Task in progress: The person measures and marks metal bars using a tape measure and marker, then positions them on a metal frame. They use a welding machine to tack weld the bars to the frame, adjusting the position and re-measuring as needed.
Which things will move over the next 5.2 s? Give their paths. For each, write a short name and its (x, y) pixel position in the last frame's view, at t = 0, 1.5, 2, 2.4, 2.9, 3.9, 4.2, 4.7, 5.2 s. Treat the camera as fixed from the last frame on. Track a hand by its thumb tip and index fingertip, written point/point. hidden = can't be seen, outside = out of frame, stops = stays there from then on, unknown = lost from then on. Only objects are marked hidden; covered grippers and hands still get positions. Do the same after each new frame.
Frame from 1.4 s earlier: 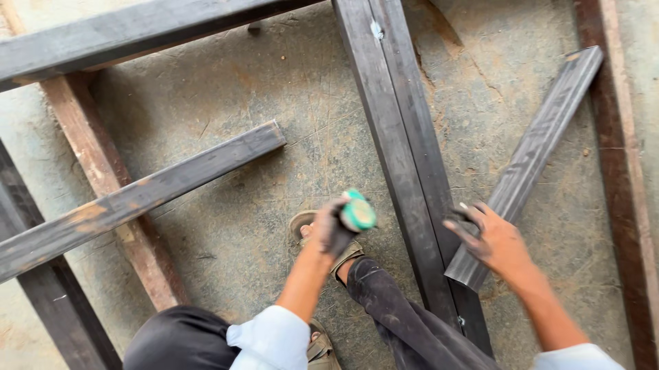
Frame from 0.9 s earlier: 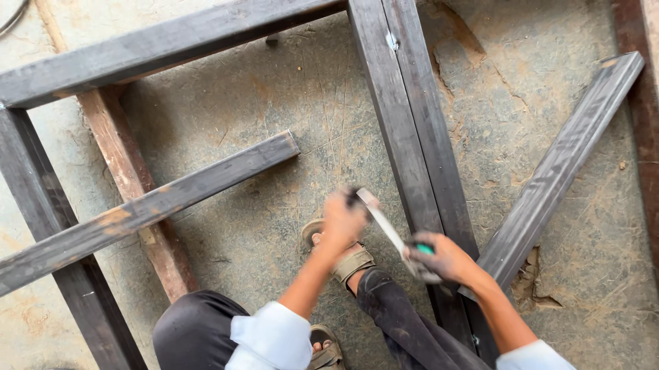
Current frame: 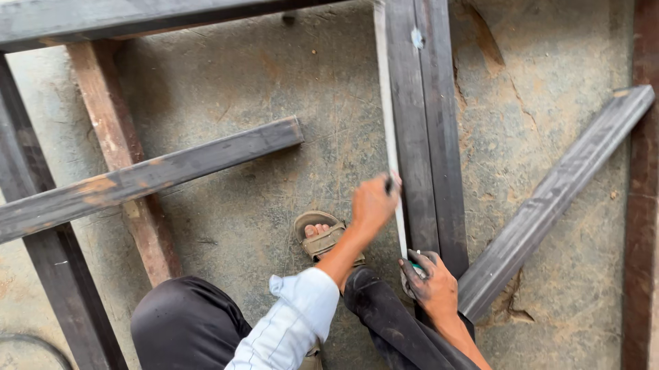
green and white tape measure: (415, 275) (402, 265) (410, 272) (405, 265) (403, 265) (403, 264) (403, 265) (409, 264) (410, 264)
small white chalk piece: hidden (421, 242) (411, 199) (408, 191) (404, 190) (403, 189) (402, 190) (415, 193) (407, 194)
left hand: (398, 178)/(390, 186) (400, 234)/(385, 241) (403, 234)/(392, 233) (406, 233)/(396, 236) (402, 234)/(401, 228) (400, 232)/(400, 225) (400, 234)/(400, 226) (408, 235)/(395, 240) (411, 233)/(401, 231)
right hand: (404, 270)/(404, 258) (411, 249)/(413, 238) (416, 202)/(416, 195) (412, 194)/(414, 188) (405, 192)/(408, 184) (403, 191)/(406, 181) (404, 192)/(406, 183) (419, 196)/(421, 190) (410, 196)/(412, 193)

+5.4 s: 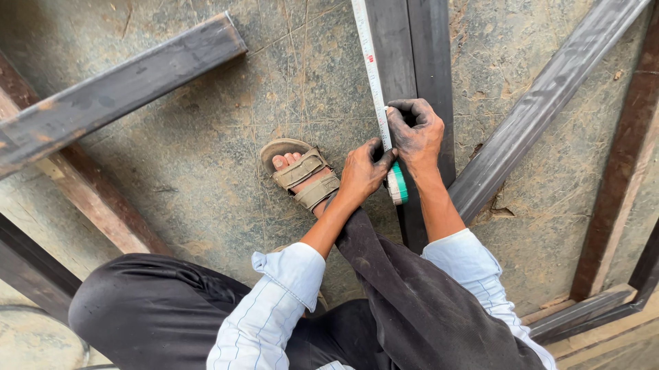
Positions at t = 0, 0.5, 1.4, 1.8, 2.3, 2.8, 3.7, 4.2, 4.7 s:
green and white tape measure: (396, 184) (396, 187) (397, 189) (396, 188) (395, 188) (394, 190) (371, 183) (373, 183) (362, 182)
left hand: (394, 151)/(386, 147) (392, 153)/(387, 148) (393, 153)/(387, 146) (392, 154)/(385, 150) (392, 153)/(387, 147) (392, 156)/(386, 150) (371, 155)/(364, 150) (373, 155)/(367, 150) (370, 151)/(365, 151)

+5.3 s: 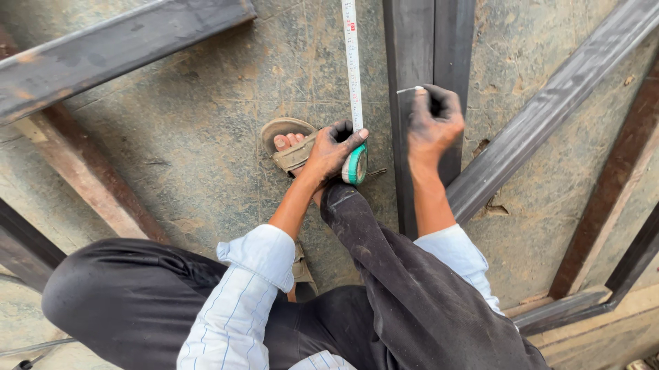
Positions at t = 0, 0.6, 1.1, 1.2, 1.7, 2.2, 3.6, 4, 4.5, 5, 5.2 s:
green and white tape measure: (354, 164) (166, 177) outside (288, 322) (320, 237) (353, 262) (380, 253) (386, 241) (392, 237) (392, 237) (386, 239)
small white chalk piece: (419, 88) hidden hidden hidden hidden hidden hidden hidden hidden (379, 305) (378, 292)
square steel bar with rust spot: (100, 52) (100, 52) (100, 52) (100, 52) (100, 52) (271, 238) (298, 332) stops
left hand: (365, 133)/(360, 135) (173, 177)/(177, 171) outside (267, 348)/(284, 327) (321, 258)/(329, 242) (356, 282)/(357, 266) (375, 263)/(371, 241) (376, 235)/(373, 218) (380, 224)/(380, 209) (390, 243)/(390, 238) (386, 244)/(385, 239)
right hand: (425, 91)/(427, 90) outside outside outside (126, 315)/(136, 327) (255, 274)/(271, 289) (387, 313)/(379, 307) (396, 304)/(385, 298) (398, 304)/(392, 298) (376, 305)/(381, 305) (374, 295)/(375, 295)

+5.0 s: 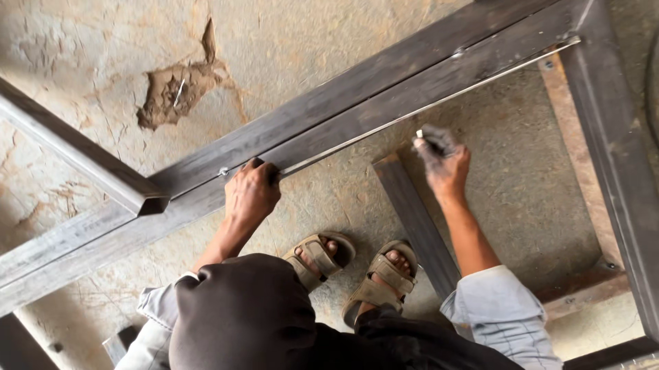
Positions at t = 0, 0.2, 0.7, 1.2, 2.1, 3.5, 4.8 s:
green and white tape measure: (270, 175) (274, 179) (277, 179) (279, 177) (280, 171) (281, 169) (262, 160)
small white chalk piece: (419, 134) (385, 146) (367, 145) (369, 143) (368, 135) stops
left hand: (277, 174)/(275, 173) (281, 179)/(279, 179) (284, 179)/(280, 178) (284, 178)/(281, 178) (286, 172)/(283, 169) (286, 172)/(284, 169) (281, 156)/(276, 157)
right hand: (417, 139)/(421, 129) (389, 153)/(392, 150) (372, 149)/(377, 155) (375, 146)/(378, 151) (373, 138)/(377, 138) (378, 148)/(382, 141) (377, 142)/(379, 133)

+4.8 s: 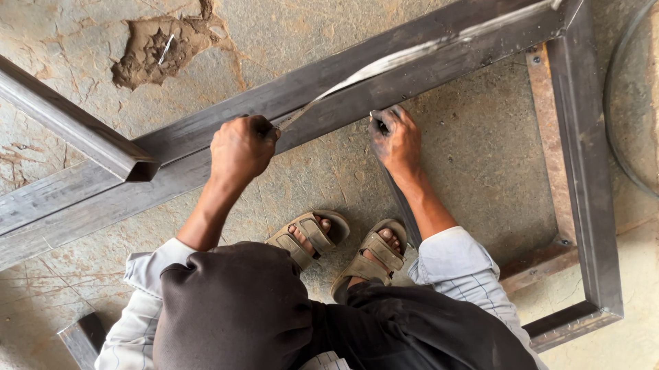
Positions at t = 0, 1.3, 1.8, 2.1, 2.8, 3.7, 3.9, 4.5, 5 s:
green and white tape measure: (264, 129) (260, 155) hidden hidden hidden hidden hidden hidden hidden
small white chalk piece: (371, 115) (411, 152) (466, 155) stops
left hand: (277, 129)/(270, 131) (355, 86)/(357, 61) (436, 63)/(431, 53) (445, 73)/(469, 47) (511, 75)/(542, 14) (500, 67)/(518, 31) stops
right hand: (372, 123)/(375, 114) (403, 158)/(405, 146) (470, 187)/(479, 178) (475, 259)/(478, 250) (510, 221)/(511, 220) outside outside outside outside

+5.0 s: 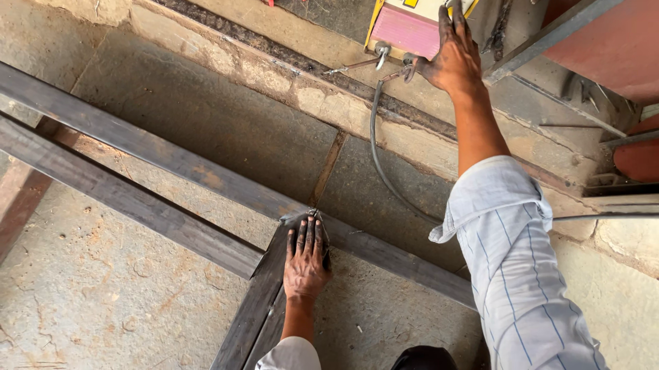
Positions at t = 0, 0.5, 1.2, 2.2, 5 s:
grey welding cable: (396, 193) (396, 193) (396, 193) (396, 193) outside
left hand: (326, 250)/(316, 220) (327, 248)/(315, 215) (327, 249)/(316, 218) (327, 249)/(316, 219) (361, 337)/(378, 313)
right hand: (410, 65)/(447, 1) (389, 167)/(415, 138) (421, 67)/(441, 11) (413, 71)/(443, 5) outside

